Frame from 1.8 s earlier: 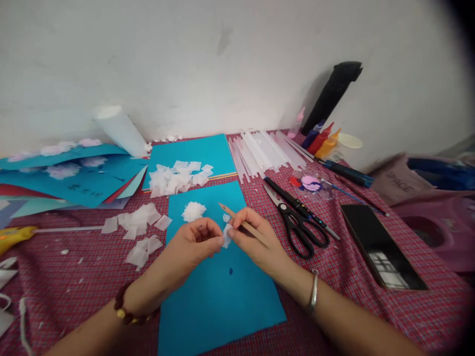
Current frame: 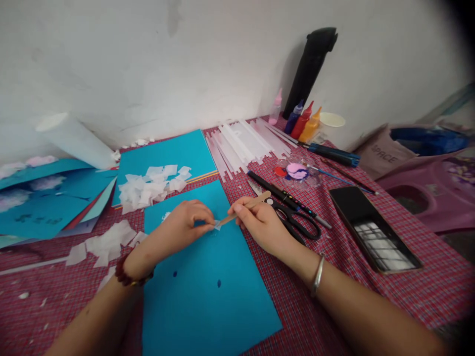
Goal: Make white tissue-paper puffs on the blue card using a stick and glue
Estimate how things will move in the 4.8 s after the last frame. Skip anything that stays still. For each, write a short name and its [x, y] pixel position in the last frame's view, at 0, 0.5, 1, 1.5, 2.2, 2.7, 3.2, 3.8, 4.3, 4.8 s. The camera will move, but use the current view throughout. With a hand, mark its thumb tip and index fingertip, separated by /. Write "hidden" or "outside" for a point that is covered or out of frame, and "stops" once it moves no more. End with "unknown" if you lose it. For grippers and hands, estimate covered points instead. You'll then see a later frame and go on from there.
wooden craft stick: [244, 208] [242, 209] [239, 208] [239, 209] [241, 204] [240, 208] [244, 209] [231, 223] [243, 209] [240, 208]
white tissue-paper square: hidden hidden hidden hidden hidden [132, 247] [139, 241] [141, 226] [166, 245] [204, 242]
left hand: [217, 228]/[218, 231] [214, 224]/[217, 228] [205, 237]/[216, 225] [213, 228]/[213, 233] [212, 221]/[211, 227] [130, 233]/[135, 236] [136, 256]/[147, 249] [134, 230]/[131, 235] [167, 243]/[158, 248] [202, 236]/[211, 232]
right hand: [236, 206]/[230, 218] [232, 208]/[227, 219] [230, 206]/[226, 216] [232, 205]/[227, 215] [234, 202]/[229, 212] [232, 204]/[229, 213] [236, 203]/[234, 212] [220, 225]/[215, 230] [234, 205]/[232, 213] [231, 206]/[229, 214]

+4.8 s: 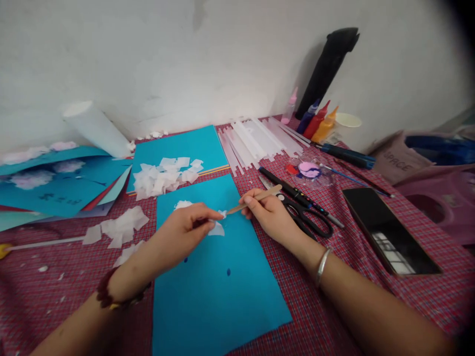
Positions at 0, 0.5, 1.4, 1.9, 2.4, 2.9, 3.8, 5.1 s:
wooden craft stick: [253, 200] [268, 194] [260, 203] [255, 202] [258, 200] [258, 200] [262, 199] [252, 206]
white tissue-paper square: [217, 229] [231, 227] [231, 223] [225, 217] stops
left hand: [215, 223]/[223, 222] [229, 216]/[231, 226] [226, 211]/[227, 221] [215, 206]/[215, 214] [211, 218]/[229, 218] [226, 214]/[226, 218] [130, 205]/[142, 205] [184, 210]/[189, 205]
right hand: [245, 197]/[242, 205] [258, 190]/[255, 200] [248, 201]/[246, 212] [244, 201]/[242, 209] [247, 196]/[245, 205] [247, 196]/[245, 206] [250, 195]/[248, 202] [242, 204]/[239, 209]

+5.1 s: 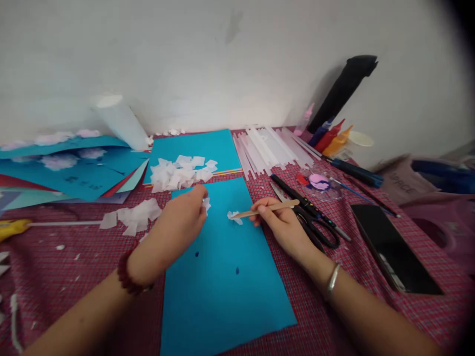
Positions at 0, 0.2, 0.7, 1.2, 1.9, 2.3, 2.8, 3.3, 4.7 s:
wooden craft stick: [266, 209] [261, 211] [263, 209] [255, 194] [243, 197] [242, 200] [259, 203] [263, 201] [268, 214]
white tissue-paper square: [206, 204] [215, 200] [229, 215] [228, 215] [231, 214] [232, 215] [231, 215] stops
left hand: [200, 206]/[204, 201] [208, 203]/[209, 210] [223, 218]/[224, 225] [226, 222]/[225, 229] [226, 220]/[227, 228] [227, 217]/[228, 224] [225, 215]/[228, 222] [179, 229]/[183, 233] [196, 238]/[194, 244]
right hand: [257, 206]/[253, 211] [251, 211]/[246, 217] [253, 208]/[249, 216] [246, 192]/[247, 200] [235, 195]/[235, 203] [233, 196]/[234, 202] [249, 202]/[248, 209] [256, 195]/[253, 202] [261, 211]/[256, 216]

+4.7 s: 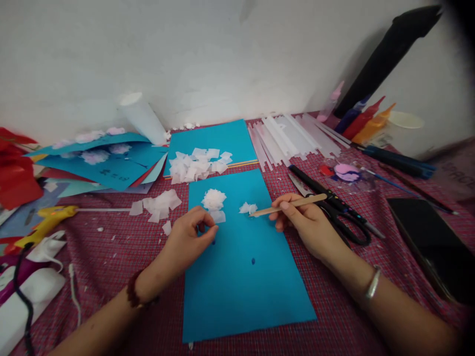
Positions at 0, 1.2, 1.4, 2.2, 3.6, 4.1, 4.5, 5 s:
white tissue-paper square: [218, 217] [218, 217] [218, 217] [218, 217] [218, 217] [218, 217] [233, 209] [260, 232]
white tissue-paper square: hidden [226, 238] [232, 234] [253, 208] stops
left hand: [214, 227]/[212, 232] [222, 234]/[216, 234] [231, 229]/[225, 228] [247, 208]/[244, 211] [245, 212]/[243, 216] [228, 207]/[227, 211] [224, 221]/[225, 224] [253, 237]/[255, 245]

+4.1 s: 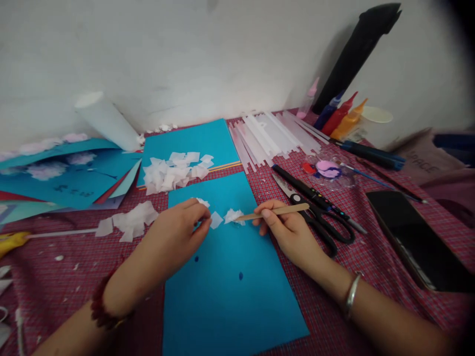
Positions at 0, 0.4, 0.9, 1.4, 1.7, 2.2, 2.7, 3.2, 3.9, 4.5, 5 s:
wooden craft stick: [271, 213] [271, 212] [273, 211] [274, 211] [286, 213] [271, 229] [274, 212] [282, 209] [283, 209] [278, 214] [276, 210]
white tissue-paper square: [216, 220] [216, 217] [243, 246] [241, 229] [241, 225] [237, 224] [235, 224] [234, 225] [238, 224] [240, 220] [231, 218]
left hand: [207, 218]/[207, 223] [206, 232]/[208, 235] [236, 251]/[238, 261] [230, 223]/[228, 230] [230, 220]/[230, 226] [226, 207]/[231, 202] [227, 224]/[235, 210] [218, 220]/[218, 225] [235, 221]/[236, 227] [237, 218]/[237, 222] [204, 210]/[215, 203]
right hand: [262, 210]/[256, 215] [263, 209]/[257, 215] [264, 208]/[259, 213] [266, 207]/[260, 212] [275, 209]/[268, 218] [259, 226]/[250, 231] [267, 207]/[261, 215] [273, 203]/[268, 212] [274, 204]/[269, 213] [267, 212]/[261, 221] [268, 207]/[262, 212]

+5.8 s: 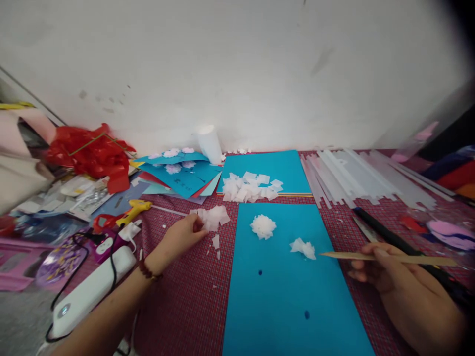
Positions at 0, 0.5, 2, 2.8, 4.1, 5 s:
wooden craft stick: [387, 258] [377, 268] [341, 280] [368, 282] [356, 282] [363, 281]
white tissue-paper square: [206, 226] [210, 232] [318, 280] [285, 241] [304, 244] [304, 246]
left hand: [205, 229]/[201, 229] [213, 235]/[204, 238] [316, 268]/[315, 284] [281, 235]/[279, 240] [297, 237]/[299, 240] [230, 230]/[230, 231]
right hand: [370, 247]/[363, 253] [358, 257]/[347, 261] [327, 281]/[336, 281] [344, 268]/[337, 275] [342, 272]/[331, 273] [341, 270]/[336, 276]

